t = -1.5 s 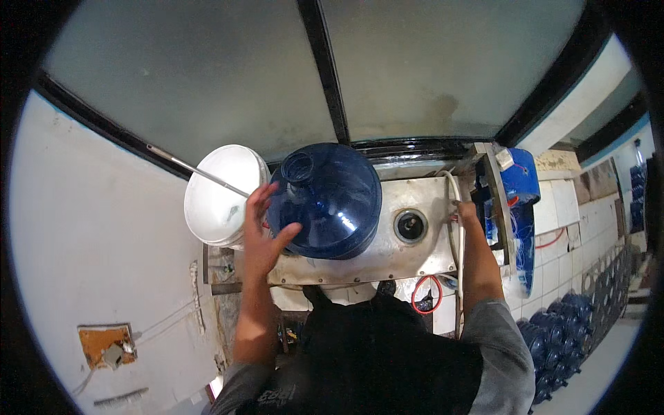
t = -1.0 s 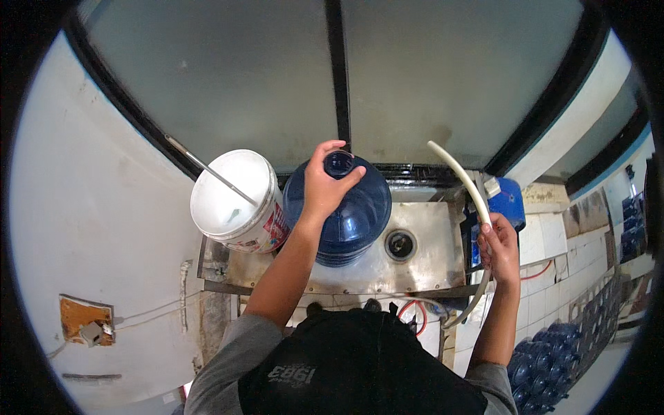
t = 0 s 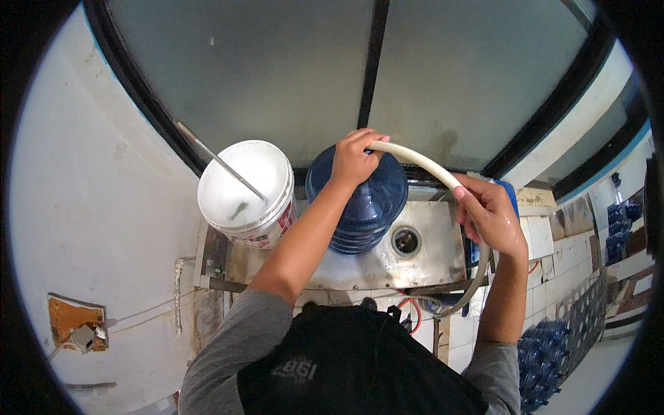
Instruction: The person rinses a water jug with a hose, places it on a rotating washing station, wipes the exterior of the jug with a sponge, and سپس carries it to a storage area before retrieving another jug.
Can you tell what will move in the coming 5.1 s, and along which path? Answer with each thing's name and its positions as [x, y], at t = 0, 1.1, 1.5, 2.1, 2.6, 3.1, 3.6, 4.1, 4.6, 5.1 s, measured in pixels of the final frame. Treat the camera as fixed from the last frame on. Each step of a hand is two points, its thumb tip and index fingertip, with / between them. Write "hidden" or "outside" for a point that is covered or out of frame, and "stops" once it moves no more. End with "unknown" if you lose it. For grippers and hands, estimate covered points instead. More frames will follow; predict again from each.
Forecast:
white hose: [462, 195] [434, 223] [426, 219] [424, 220] [422, 221] [421, 222] [417, 221] [427, 220] [418, 217] [417, 217]
right hand: [457, 189]/[450, 181] [419, 311]/[424, 316] [409, 322]/[409, 324] [422, 299]/[431, 291] [416, 278]/[420, 279] [419, 275]/[417, 287] [411, 285]/[420, 276] [418, 283]/[422, 277] [391, 284]/[394, 266] [394, 282]/[397, 272]

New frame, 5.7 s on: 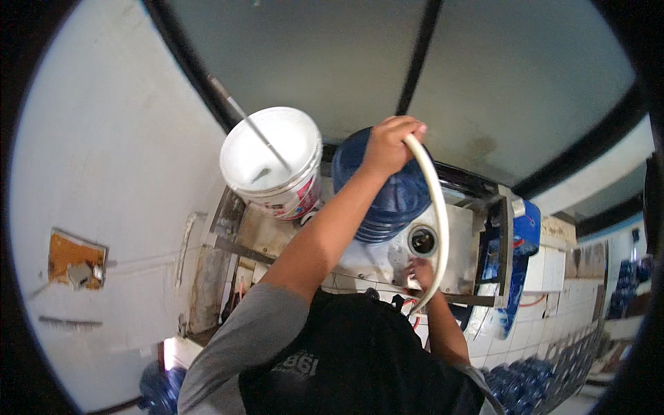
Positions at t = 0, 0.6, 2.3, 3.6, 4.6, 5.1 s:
blue water jug: [385, 189] [375, 185] [375, 185] [373, 183] [430, 378] outside
white hose: [441, 216] [477, 209] [463, 241] [457, 240] [467, 263] [467, 263]
left hand: [425, 130]/[421, 128] [253, 196]/[240, 187] [461, 280]/[463, 268] [392, 148]/[381, 126] [491, 317]/[492, 310] [455, 356]/[451, 358]
right hand: [409, 261]/[407, 260] [467, 230]/[474, 211] [465, 197]/[463, 195] [453, 237]/[464, 228] outside/[425, 410] outside

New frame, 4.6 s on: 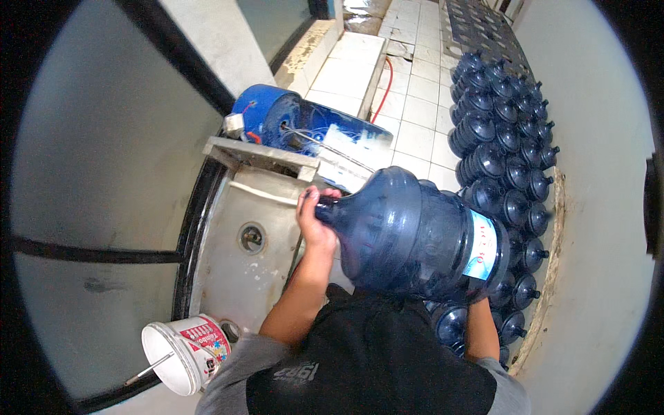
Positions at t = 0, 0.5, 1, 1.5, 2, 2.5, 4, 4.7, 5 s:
blue water jug: [417, 237] [471, 263] [464, 267] [436, 249] [408, 213] [361, 178] [345, 174] stops
left hand: [315, 193]/[312, 187] [406, 194]/[409, 197] [402, 202]/[404, 209] [387, 187]/[383, 191] [358, 160]/[348, 164] [267, 116]/[266, 112] [327, 122]/[321, 115] stops
right hand: [471, 243]/[462, 240] [519, 282]/[515, 280] [515, 278]/[511, 277] [474, 253]/[466, 253] [448, 207]/[438, 207] [403, 182]/[390, 181] [394, 204]/[383, 212] [392, 153]/[392, 163] [391, 153]/[388, 160]

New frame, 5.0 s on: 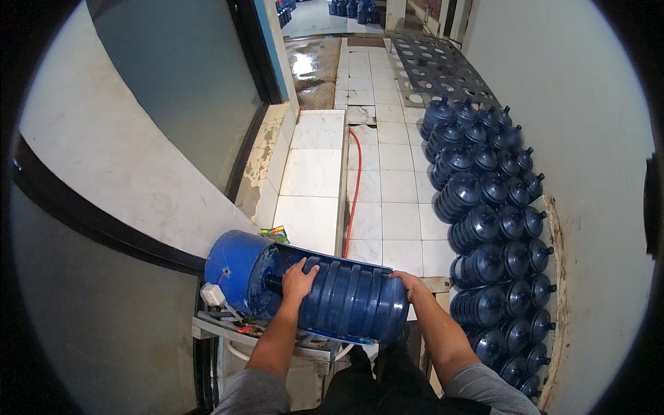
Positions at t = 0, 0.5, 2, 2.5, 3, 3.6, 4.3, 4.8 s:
blue water jug: [347, 299] [347, 299] [346, 300] [345, 301] [347, 303] [496, 319] [397, 414] outside
left hand: [318, 267]/[303, 258] [320, 264]/[303, 255] [204, 307]/[201, 292] [205, 301]/[200, 288] [327, 268]/[301, 269] [455, 317]/[431, 314] outside/[344, 404] outside
right hand: [389, 274]/[387, 280] [379, 342]/[406, 317] [393, 292]/[404, 287] [393, 274]/[395, 281] [402, 299]/[391, 307] [526, 295]/[512, 298] [433, 403]/[427, 384] outside

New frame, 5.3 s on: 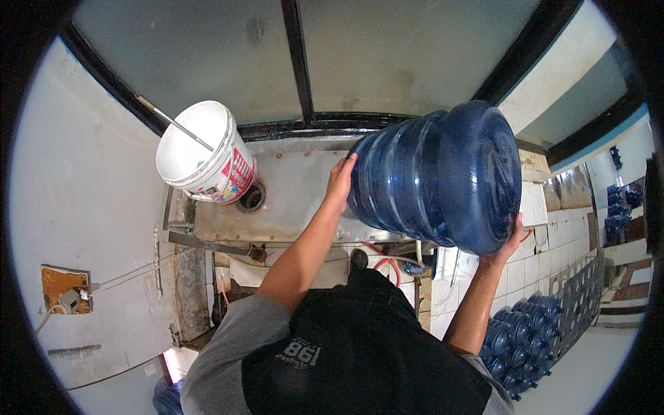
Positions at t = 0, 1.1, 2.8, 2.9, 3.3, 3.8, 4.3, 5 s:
blue water jug: [434, 181] [387, 158] [372, 158] [367, 160] [371, 157] [378, 160] [377, 167] [377, 167]
white hose: [419, 252] [419, 252] [419, 252] [419, 252] [428, 187] [489, 206] [391, 226] [291, 220]
left hand: [351, 157]/[358, 159] [371, 91]/[352, 90] [388, 173]/[369, 149] [386, 173]/[368, 149] [355, 158]/[342, 146] [369, 160]/[355, 131] [316, 188]/[305, 169] [199, 247]/[196, 243]
right hand: [519, 216]/[503, 199] [457, 170]/[460, 184] [430, 167]/[436, 162] [415, 166]/[422, 161] [422, 189]/[419, 190] [489, 216]/[490, 208] [387, 247]/[391, 245] [292, 236]/[298, 236]

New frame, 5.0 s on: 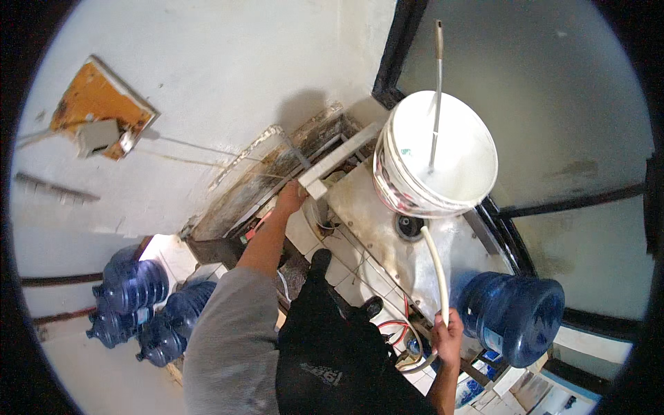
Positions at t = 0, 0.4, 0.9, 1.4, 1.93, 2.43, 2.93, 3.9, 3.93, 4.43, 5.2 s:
white hose: [444, 301] [413, 274] [448, 317] [534, 411] hidden hidden hidden hidden hidden hidden hidden
left hand: [303, 192]/[302, 183] [318, 183]/[318, 178] [307, 167]/[308, 170] [379, 177]/[383, 172] [535, 319]/[543, 308] [533, 315]/[541, 304] [530, 320]/[543, 300] [522, 328]/[542, 302] [524, 320]/[543, 295] [523, 304]/[531, 279] [527, 302]/[537, 273]
right hand: [437, 317]/[438, 319] [412, 321]/[414, 324] [419, 347]/[418, 350] [486, 399]/[505, 387] [512, 381]/[522, 363] [545, 348]/[541, 339] [549, 331]/[537, 333] [545, 329]/[538, 325] [544, 328]/[538, 324] [518, 333]/[530, 314] [515, 335]/[523, 316]

